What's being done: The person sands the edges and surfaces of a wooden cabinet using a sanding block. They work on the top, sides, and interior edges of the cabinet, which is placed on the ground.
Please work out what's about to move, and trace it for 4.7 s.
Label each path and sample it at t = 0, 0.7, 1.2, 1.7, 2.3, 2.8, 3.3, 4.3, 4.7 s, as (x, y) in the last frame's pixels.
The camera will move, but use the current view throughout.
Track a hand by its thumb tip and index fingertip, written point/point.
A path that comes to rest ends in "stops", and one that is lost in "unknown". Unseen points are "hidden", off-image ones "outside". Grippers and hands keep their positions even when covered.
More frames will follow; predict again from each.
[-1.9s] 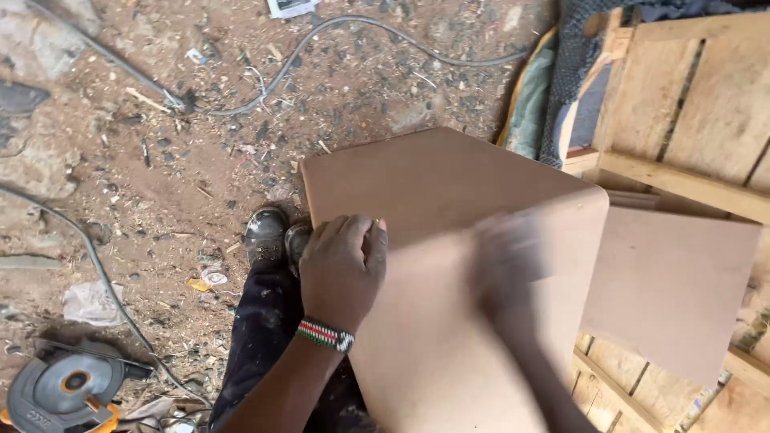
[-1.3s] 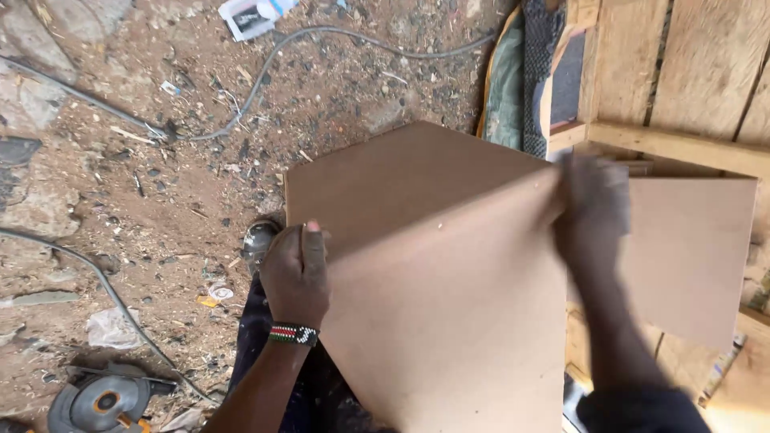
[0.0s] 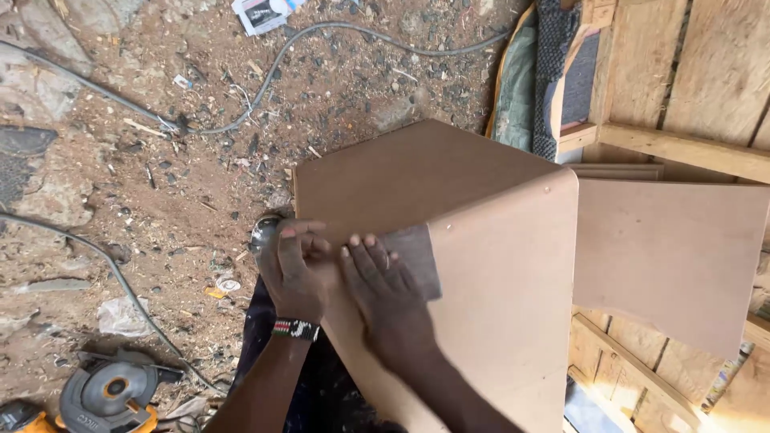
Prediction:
gray sandpaper block: (407, 262) (471, 241) (345, 288) (337, 255) (337, 270) (362, 305) (345, 268) (378, 293) (391, 271)
left hand: (293, 234)/(328, 237) (333, 257)/(341, 242) (329, 250)/(337, 256) (321, 239)/(334, 226) (283, 250)/(303, 199) (352, 250)/(362, 235) (290, 267)/(309, 227) (331, 239)/(339, 234) (333, 239)/(344, 236)
right hand: (386, 321)/(358, 257) (426, 268)/(423, 212) (304, 333)/(303, 275) (256, 271)/(287, 214) (270, 288)/(291, 235) (288, 314)/(316, 254) (287, 319)/(305, 263) (351, 303)/(355, 255) (390, 262)/(386, 237)

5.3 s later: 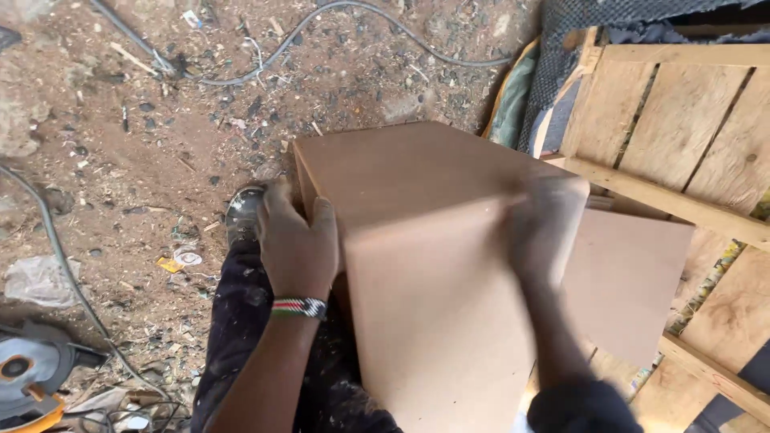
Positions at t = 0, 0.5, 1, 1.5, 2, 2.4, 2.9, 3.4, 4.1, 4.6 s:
gray sandpaper block: (553, 210) (495, 222) (602, 215) (469, 229) (597, 217) (416, 245) (330, 256) (386, 393) (359, 357) (278, 333)
left hand: (330, 196)/(321, 202) (411, 190)/(411, 178) (412, 247)/(407, 218) (376, 208)/(380, 213) (367, 213)/(356, 218) (362, 181)/(361, 184) (332, 175)/(325, 168) (369, 303)/(419, 259) (396, 301)/(423, 271) (349, 300)/(426, 290)
right hand: (550, 188)/(556, 165) (460, 229)/(460, 195) (597, 230)/(610, 199) (425, 250)/(445, 208) (567, 207)/(594, 182) (373, 261)/(390, 227) (245, 239)/(305, 205) (387, 351)/(403, 361) (353, 336)/(384, 342) (296, 353)/(287, 338)

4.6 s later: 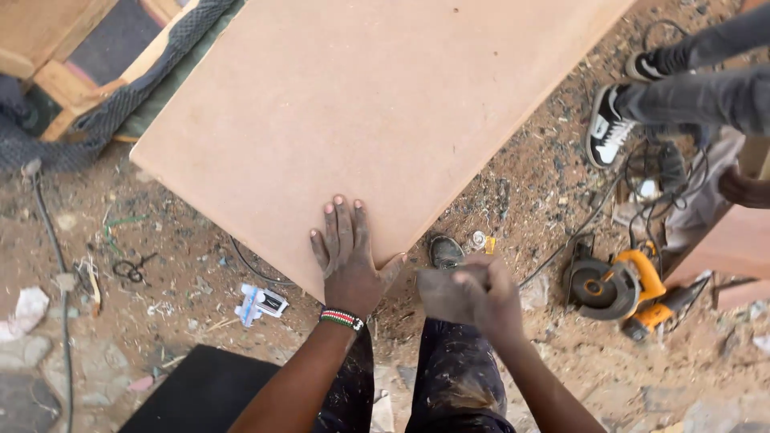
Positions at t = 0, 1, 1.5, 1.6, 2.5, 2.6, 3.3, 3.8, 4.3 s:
gray sandpaper block: (449, 295) (423, 208) (379, 270) (386, 261) (393, 285) (414, 264) (436, 198) (438, 189) (440, 190)
left hand: (405, 255)/(359, 201) (411, 180)/(416, 152) (413, 174)/(418, 148) (410, 174)/(418, 145) (417, 196)/(434, 166) (417, 201)/(434, 167) (417, 195)/(431, 167) stops
right hand: (458, 277)/(459, 268) (451, 175)/(466, 172) (418, 250)/(428, 252) (420, 241)/(437, 247) (427, 240)/(413, 230) (444, 228)/(409, 212) (464, 188)/(468, 190) (471, 171)/(477, 180) (474, 177)/(477, 186)

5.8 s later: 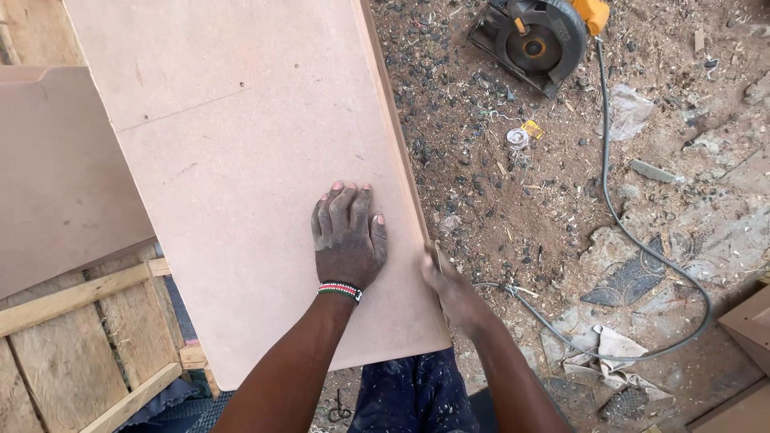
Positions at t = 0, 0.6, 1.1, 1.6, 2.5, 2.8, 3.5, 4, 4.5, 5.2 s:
gray sandpaper block: (438, 274) (432, 247) (436, 261) (422, 245) (418, 210) (448, 281) (409, 184) (413, 199) (432, 274) (480, 364)
left hand: (375, 216)/(365, 188) (375, 218)/(363, 188) (379, 217)/(369, 189) (377, 217)/(368, 188) (376, 217)/(367, 188) (376, 217)/(366, 188) (378, 218)/(369, 189) (381, 217)/(372, 190) (385, 218)/(369, 188) (446, 359)/(449, 324)
right hand: (425, 256)/(418, 246) (431, 271)/(423, 246) (424, 264)/(426, 256) (407, 265)/(416, 225) (400, 204)/(420, 194) (429, 258)/(443, 254) (390, 171)/(417, 164) (393, 190)/(429, 173) (411, 258)/(442, 236) (488, 335)/(506, 324)

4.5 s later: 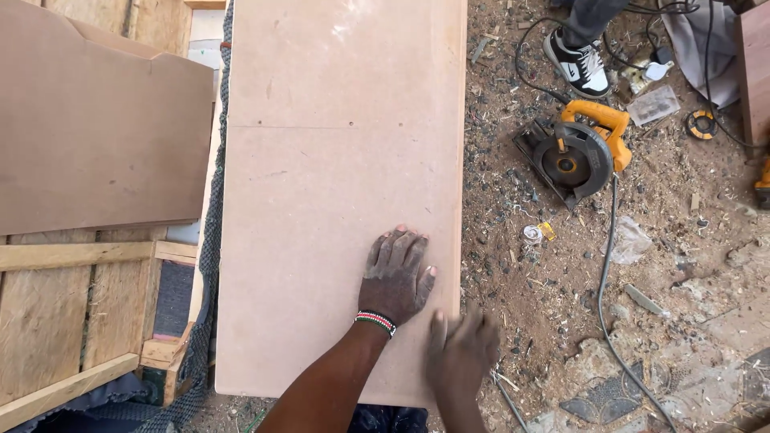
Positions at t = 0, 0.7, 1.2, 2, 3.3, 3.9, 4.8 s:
gray sandpaper block: (454, 333) outside outside (457, 430) (443, 398) (475, 389) (495, 404)
left hand: (432, 268)/(425, 238) (449, 420)/(462, 384) (452, 377)/(462, 340) (469, 370)/(438, 362) (477, 366)/(449, 358) (497, 371)/(464, 368) (481, 378)/(469, 369)
right hand: (440, 312)/(470, 301) (486, 410)/(501, 406) outside outside/(459, 405) (447, 407)/(448, 364) (478, 396)/(480, 378) (497, 402)/(488, 400)

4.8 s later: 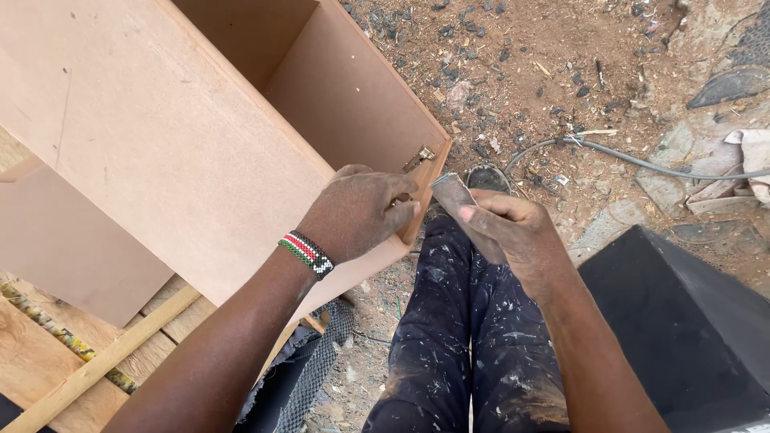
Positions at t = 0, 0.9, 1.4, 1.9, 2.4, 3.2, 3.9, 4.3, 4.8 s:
gray sandpaper block: (464, 213) (415, 228) (438, 251) (415, 230) (445, 249) (423, 231) (424, 223) (479, 209) (434, 215)
left hand: (418, 203)/(416, 198) (357, 178)/(369, 150) (364, 180)/(368, 171) (366, 181)/(370, 170) (367, 179)/(369, 166) (369, 183)/(369, 165) (371, 170)/(368, 163) (372, 172)/(368, 168) (374, 171)/(367, 170)
right hand: (458, 211)/(459, 213) (410, 212)/(403, 200) (427, 225)/(427, 220) (409, 207)/(407, 203) (425, 220)/(428, 202) (404, 210)/(402, 203) (401, 205)/(403, 210) (456, 227)/(469, 183) (447, 255)/(414, 232)

